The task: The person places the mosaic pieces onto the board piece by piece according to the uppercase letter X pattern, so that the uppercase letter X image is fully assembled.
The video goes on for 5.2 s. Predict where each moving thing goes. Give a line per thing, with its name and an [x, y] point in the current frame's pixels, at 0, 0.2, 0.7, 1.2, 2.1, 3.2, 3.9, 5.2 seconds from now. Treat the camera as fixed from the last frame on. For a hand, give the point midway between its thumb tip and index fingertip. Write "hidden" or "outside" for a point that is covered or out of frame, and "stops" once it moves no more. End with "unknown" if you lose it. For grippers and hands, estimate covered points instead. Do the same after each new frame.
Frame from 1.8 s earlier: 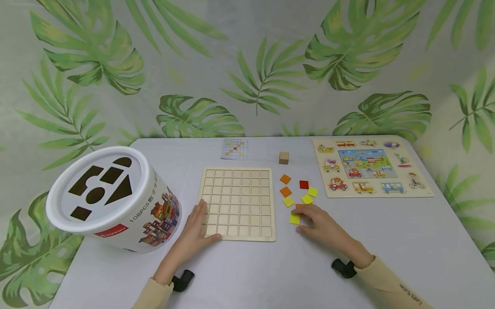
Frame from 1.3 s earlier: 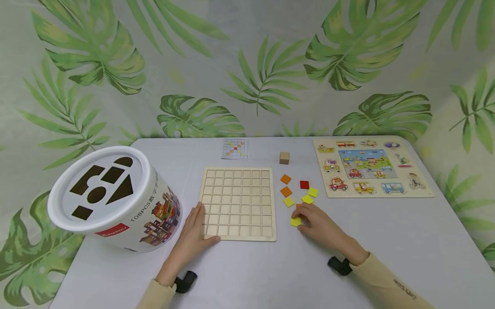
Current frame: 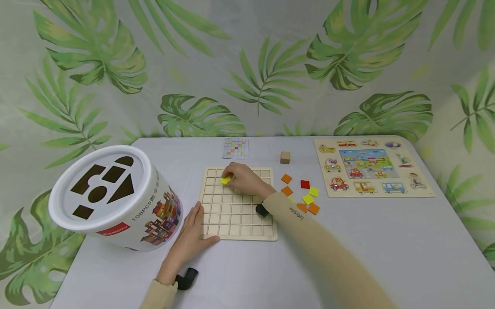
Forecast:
orange square mosaic tile: [287, 179] [287, 179] [287, 179] [286, 178] [284, 178] [256, 181] stops
yellow square mosaic tile: [290, 201] [290, 201] [290, 201] [290, 201] [290, 201] [290, 201] [289, 202] [235, 189]
right hand: [229, 180] [225, 180] [225, 178] [270, 173] [286, 178] [272, 180] [292, 202] [239, 189]

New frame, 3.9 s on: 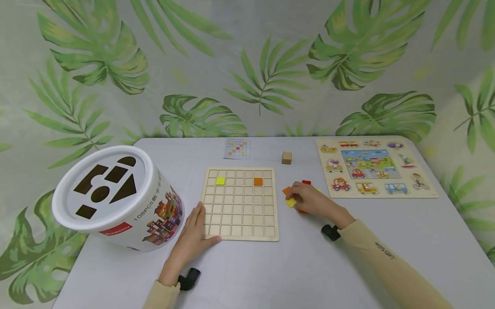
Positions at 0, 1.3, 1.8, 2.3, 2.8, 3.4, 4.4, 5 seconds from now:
yellow square mosaic tile: [291, 203] [237, 189] [229, 189] stops
orange square mosaic tile: [287, 191] [287, 191] [287, 191] [287, 191] [288, 191] [281, 187] [249, 191] [248, 190]
right hand: [294, 203] [241, 189] [232, 189] [270, 183] [289, 191] [281, 189] [251, 190] [305, 182]

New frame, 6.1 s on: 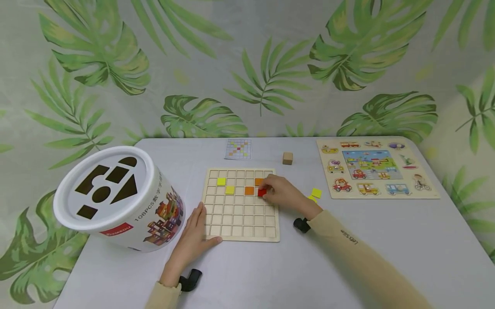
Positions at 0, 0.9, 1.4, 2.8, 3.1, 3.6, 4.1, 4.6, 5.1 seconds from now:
red square mosaic tile: [262, 192] [239, 200] stops
orange square mosaic tile: [305, 209] [305, 209] [305, 209] [248, 205] [231, 207] stops
right hand: [265, 193] [245, 198] [296, 197] [249, 205] [235, 207] [232, 208] [283, 196] [314, 202] [302, 201]

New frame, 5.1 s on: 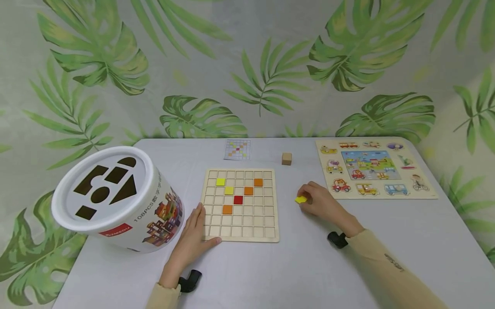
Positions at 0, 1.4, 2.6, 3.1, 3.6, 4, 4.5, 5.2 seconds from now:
yellow square mosaic tile: [301, 199] [248, 209] stops
orange square mosaic tile: [316, 209] [316, 209] [273, 210] [228, 217] [216, 220] stops
right hand: [301, 201] [269, 204] [274, 211] [231, 217] [220, 220] [220, 219] [228, 214] [316, 193]

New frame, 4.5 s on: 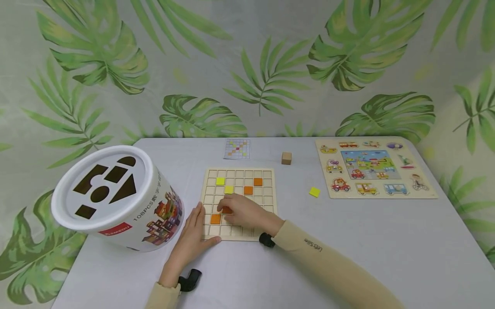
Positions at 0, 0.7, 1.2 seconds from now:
yellow square mosaic tile: [315, 191] [315, 192] [302, 195]
right hand: [227, 213] [316, 193] [303, 196]

